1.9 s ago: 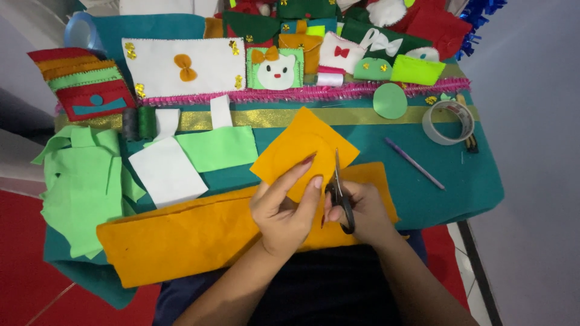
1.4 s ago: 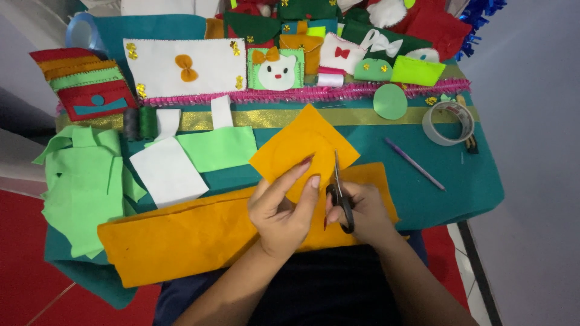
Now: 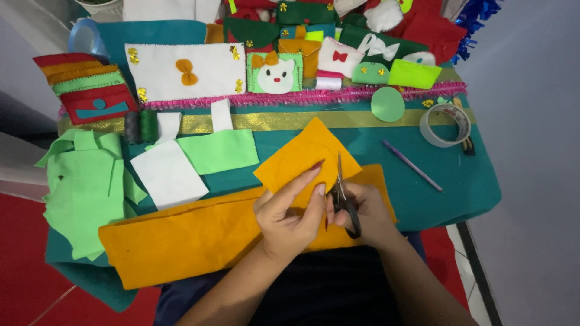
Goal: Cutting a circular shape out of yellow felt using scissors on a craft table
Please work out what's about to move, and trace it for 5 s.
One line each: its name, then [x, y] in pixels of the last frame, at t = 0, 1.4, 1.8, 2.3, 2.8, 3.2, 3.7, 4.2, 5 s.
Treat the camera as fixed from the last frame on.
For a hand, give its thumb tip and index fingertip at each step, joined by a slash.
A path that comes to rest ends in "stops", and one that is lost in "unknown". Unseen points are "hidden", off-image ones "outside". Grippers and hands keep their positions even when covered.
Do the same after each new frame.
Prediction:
left hand: [323, 185]/[319, 169] [327, 183]/[315, 167] [327, 181]/[313, 165] [331, 184]/[319, 168] [330, 183]/[318, 167] [329, 182]/[315, 165] [331, 183]/[318, 168] [323, 180]/[311, 166] [308, 177]/[297, 164]

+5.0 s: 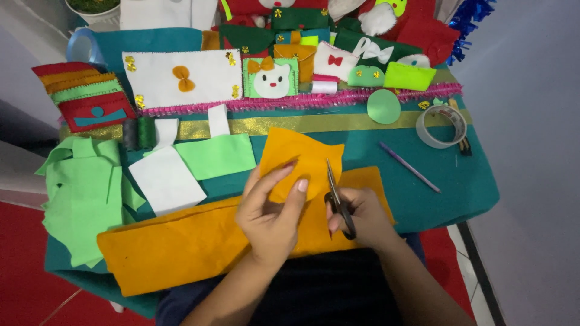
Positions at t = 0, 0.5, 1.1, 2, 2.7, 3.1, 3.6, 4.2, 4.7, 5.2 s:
yellow felt piece (circle cutout): [301, 166] [312, 149] [293, 153] [298, 163] [295, 163] [293, 165] [298, 167] [299, 168] [294, 167] [302, 172]
left hand: [304, 179]/[293, 167] [274, 174]/[250, 147] [302, 176]/[295, 160] [317, 191]/[307, 161] [316, 189]/[305, 161] [318, 189]/[301, 161] [323, 190]/[307, 166] [322, 188]/[308, 164] [318, 181]/[304, 166] [325, 189]/[312, 166]
right hand: [319, 227]/[326, 220] [307, 206]/[316, 221] [323, 226]/[320, 226] [329, 225]/[320, 221] [323, 228]/[320, 225] [319, 227]/[322, 224] [327, 229]/[320, 223] [326, 223]/[321, 217] [319, 227]/[328, 218] [337, 230]/[328, 223]

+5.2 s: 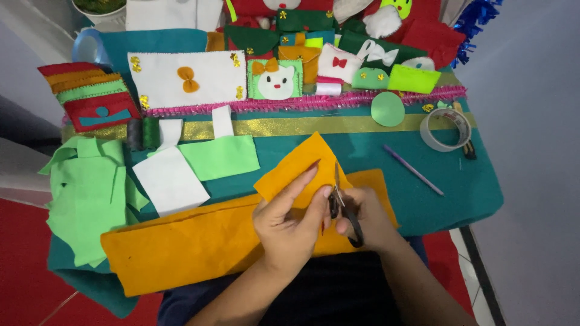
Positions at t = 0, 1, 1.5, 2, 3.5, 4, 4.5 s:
left hand: [328, 190]/[315, 168] [323, 188]/[307, 166] [328, 191]/[313, 171] [325, 189]/[310, 167] [312, 188]/[300, 168] [327, 194]/[319, 172] [326, 194]/[317, 172]
right hand: [339, 232]/[330, 225] [328, 230]/[333, 223] [340, 234]/[333, 227] [331, 234]/[335, 226] [331, 238]/[336, 228] [353, 236]/[336, 232] [342, 235]/[336, 227]

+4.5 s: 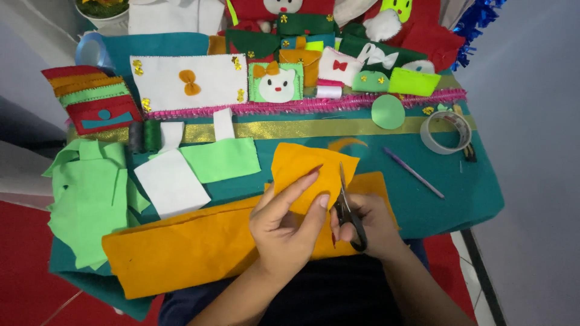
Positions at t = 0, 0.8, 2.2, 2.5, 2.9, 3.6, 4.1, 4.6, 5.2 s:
left hand: [327, 196]/[317, 174] [326, 194]/[310, 174] [331, 202]/[324, 181] [330, 197]/[320, 180] [330, 196]/[310, 174] [329, 195]/[319, 180] [324, 193]/[317, 180] [329, 195]/[319, 185] [332, 198]/[322, 187]

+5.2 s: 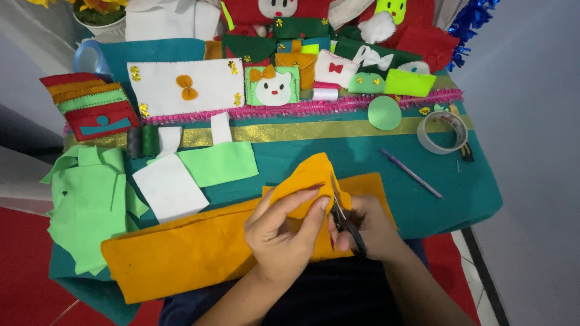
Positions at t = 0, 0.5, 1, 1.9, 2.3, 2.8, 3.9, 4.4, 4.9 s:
left hand: [327, 199]/[317, 188] [323, 198]/[314, 185] [332, 200]/[320, 189] [324, 196]/[313, 187] [323, 198]/[310, 184] [327, 202]/[317, 191] [329, 198]/[313, 189] [317, 197]/[305, 183] [328, 202]/[314, 185]
right hand: [339, 248]/[335, 236] [339, 250]/[337, 237] [351, 247]/[335, 239] [337, 248]/[337, 233] [339, 247]/[335, 237] [353, 250]/[339, 243] [344, 250]/[338, 237] [334, 248]/[339, 232] [351, 249]/[338, 233]

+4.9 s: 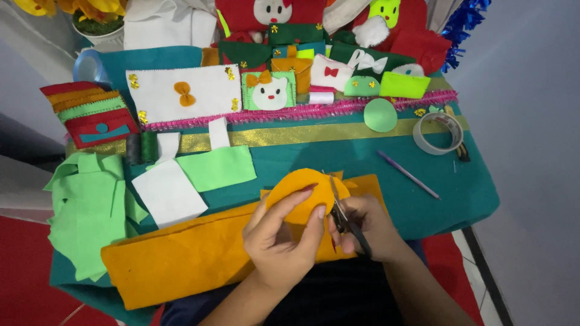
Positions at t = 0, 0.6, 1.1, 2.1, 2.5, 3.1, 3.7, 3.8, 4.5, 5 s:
yellow felt piece (circle cutout): [301, 195] [294, 195] [298, 197] [288, 194] [295, 197] [293, 197] [289, 184] [285, 171] [299, 180] [319, 210]
black-handled scissors: [342, 216] [336, 215] [339, 216] [334, 211] [335, 219] [332, 218] [340, 206] [343, 194] [357, 185] [357, 185]
curly yellow felt scrap: [339, 182] [337, 173] [339, 171] [328, 156] stops
left hand: [323, 205]/[308, 188] [322, 201]/[302, 190] [327, 204]/[307, 190] [317, 199]/[296, 181] [326, 201]/[303, 184] [319, 199]/[302, 184] [292, 190]/[291, 170] [281, 184]/[282, 158] [309, 206]/[291, 171] [310, 208]/[293, 173]
right hand: [346, 251]/[334, 235] [333, 249]/[337, 236] [342, 249]/[334, 237] [330, 245]/[338, 234] [332, 250]/[331, 235] [322, 247]/[332, 233] [323, 229]/[339, 225] [329, 215]/[345, 204] [346, 198]/[340, 184] [329, 217]/[334, 214]

